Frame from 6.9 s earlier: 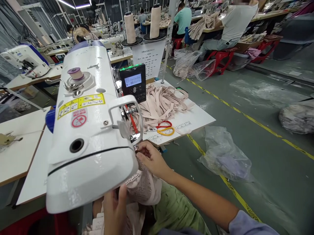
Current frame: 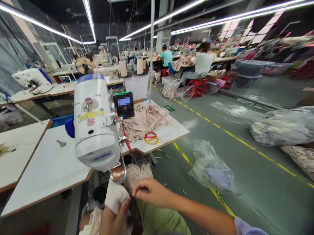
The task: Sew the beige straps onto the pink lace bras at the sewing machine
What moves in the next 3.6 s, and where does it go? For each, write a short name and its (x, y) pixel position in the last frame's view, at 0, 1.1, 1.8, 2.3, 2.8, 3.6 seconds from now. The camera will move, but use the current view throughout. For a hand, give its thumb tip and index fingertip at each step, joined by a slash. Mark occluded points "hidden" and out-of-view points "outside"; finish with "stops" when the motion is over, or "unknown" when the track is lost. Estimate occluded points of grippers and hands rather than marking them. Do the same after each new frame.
pink lace bra: (119, 196) (119, 200) (117, 202) (108, 188) stops
right hand: (137, 199)/(133, 201) (134, 202)/(133, 202) (132, 198)/(130, 198) (124, 175)/(123, 178) (123, 174)/(119, 172) (129, 170)/(122, 174)

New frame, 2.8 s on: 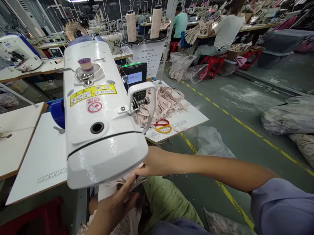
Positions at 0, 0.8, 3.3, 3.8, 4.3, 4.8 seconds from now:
pink lace bra: (118, 188) (120, 188) (138, 176) (131, 181) (152, 209) (137, 208)
left hand: (131, 192)/(132, 175) (134, 191)/(132, 173) (135, 184)/(127, 165) (136, 186)/(115, 172) (147, 217)/(152, 200) (135, 193)/(140, 206)
right hand: (136, 172)/(131, 168) (144, 167)/(136, 171) unknown

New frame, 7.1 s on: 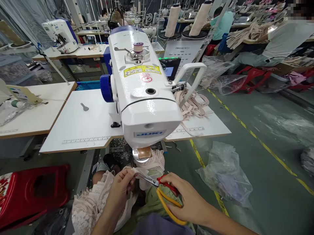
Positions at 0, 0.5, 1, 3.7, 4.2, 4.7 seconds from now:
pink lace bra: (141, 179) (139, 176) (141, 174) (129, 171) (126, 175) (146, 159)
red and yellow scissors: (166, 194) (155, 187) (177, 177) (176, 121) stops
left hand: (134, 169)/(136, 179) (136, 169)/(137, 178) (132, 168)/(135, 177) (146, 169)/(143, 149) (143, 170)/(142, 150) (142, 169)/(138, 150)
right hand: (170, 202)/(160, 184) (157, 193)/(151, 178) (172, 171)/(167, 163) unknown

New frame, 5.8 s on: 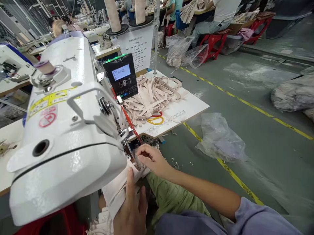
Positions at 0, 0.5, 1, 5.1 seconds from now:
pink lace bra: (123, 186) (128, 189) (159, 186) hidden
left hand: (138, 188)/(129, 170) (150, 196)/(134, 185) (148, 222)/(145, 205) unknown
right hand: (139, 157)/(137, 157) (140, 179)/(140, 173) (159, 189)/(160, 193) (154, 98)/(152, 100)

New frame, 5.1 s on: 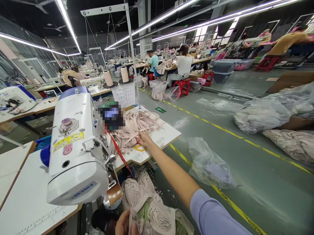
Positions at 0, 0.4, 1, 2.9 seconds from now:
pink lace bra: hidden hidden (147, 227) (128, 211)
beige strap: (137, 136) (136, 149) (134, 188) hidden

